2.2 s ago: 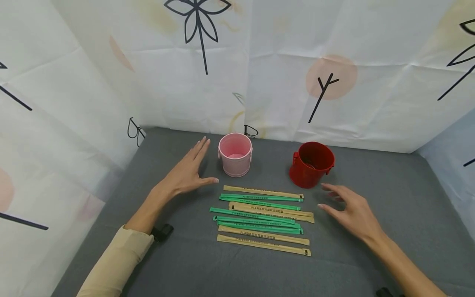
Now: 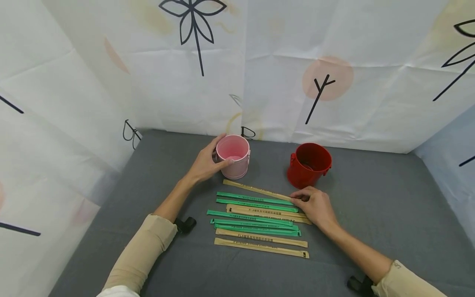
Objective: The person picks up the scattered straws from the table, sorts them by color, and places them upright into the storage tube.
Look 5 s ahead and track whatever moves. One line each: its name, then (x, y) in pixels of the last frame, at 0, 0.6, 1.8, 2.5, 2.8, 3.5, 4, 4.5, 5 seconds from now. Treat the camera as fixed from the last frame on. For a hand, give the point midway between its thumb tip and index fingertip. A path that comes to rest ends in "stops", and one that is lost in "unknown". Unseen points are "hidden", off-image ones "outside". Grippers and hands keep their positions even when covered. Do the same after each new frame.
tan paper-wrapped straw: (261, 191) (261, 195) (266, 186) (272, 170) (274, 156) (268, 148) (261, 147) (255, 146) (252, 147)
right hand: (291, 200) (289, 202) (297, 185) (310, 166) (315, 152) (300, 138) (287, 135) (274, 135) (267, 136)

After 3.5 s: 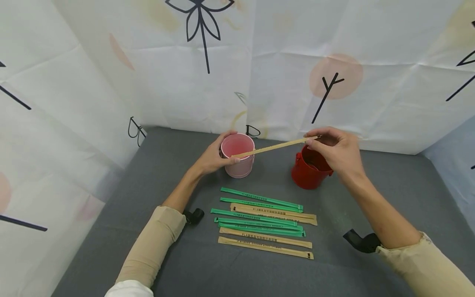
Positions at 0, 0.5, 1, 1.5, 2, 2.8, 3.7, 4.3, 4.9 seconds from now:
tan paper-wrapped straw: (274, 147) (267, 146) (261, 145) stops
right hand: (307, 138) (294, 134) (281, 135) (273, 135) (279, 140) (300, 172) (313, 201) (312, 210) (310, 216)

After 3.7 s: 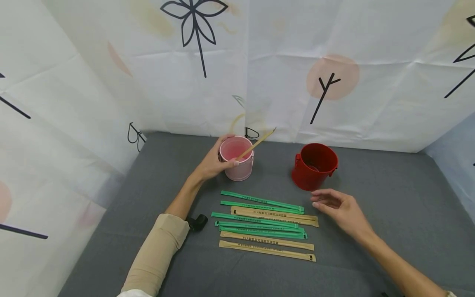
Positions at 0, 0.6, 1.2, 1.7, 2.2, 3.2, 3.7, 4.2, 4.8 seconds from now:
tan paper-wrapped straw: (275, 213) (275, 213) (275, 213) (274, 213) (276, 210) (281, 191) (283, 177) (281, 155) (274, 150)
right hand: (313, 202) (313, 212) (310, 217) (308, 219) (311, 213) (320, 189) (325, 174) (325, 153) (308, 145)

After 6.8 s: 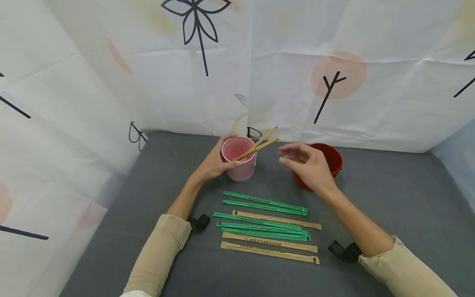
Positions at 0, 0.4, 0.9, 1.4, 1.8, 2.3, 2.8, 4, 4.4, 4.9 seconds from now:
tan paper-wrapped straw: (277, 219) (277, 219) (277, 219) (277, 219) (277, 219) (277, 219) (277, 219) (284, 204) (288, 189) (292, 171)
right hand: (281, 155) (292, 173) (308, 189) (316, 205) (315, 217) (308, 226) (308, 227) (315, 205) (322, 189) (328, 170)

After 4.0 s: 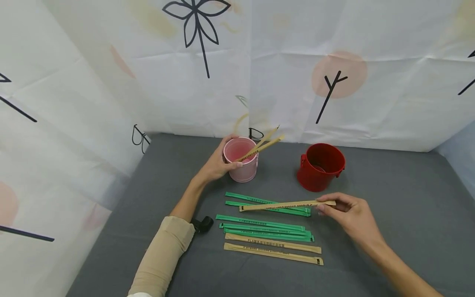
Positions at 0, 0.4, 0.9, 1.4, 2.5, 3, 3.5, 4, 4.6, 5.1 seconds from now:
tan paper-wrapped straw: (286, 205) (290, 189) (294, 172) (289, 151) (269, 150) (263, 150) stops
right hand: (318, 205) (324, 189) (330, 170) (325, 149) (288, 144) (276, 144) (271, 143) (282, 150) (297, 172) (309, 190)

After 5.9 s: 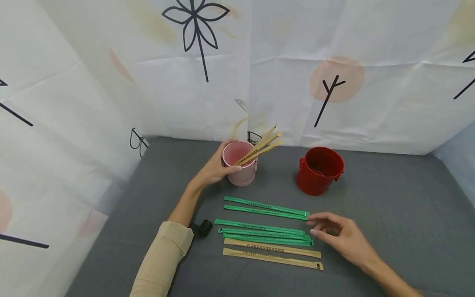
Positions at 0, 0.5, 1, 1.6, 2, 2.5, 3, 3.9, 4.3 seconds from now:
tan paper-wrapped straw: (272, 247) (272, 247) (273, 249) (272, 248) (272, 247) (274, 245) (276, 243) (282, 208) (284, 186)
right hand: (309, 226) (313, 244) (311, 257) (311, 256) (312, 255) (315, 248) (317, 239) (329, 199) (334, 178)

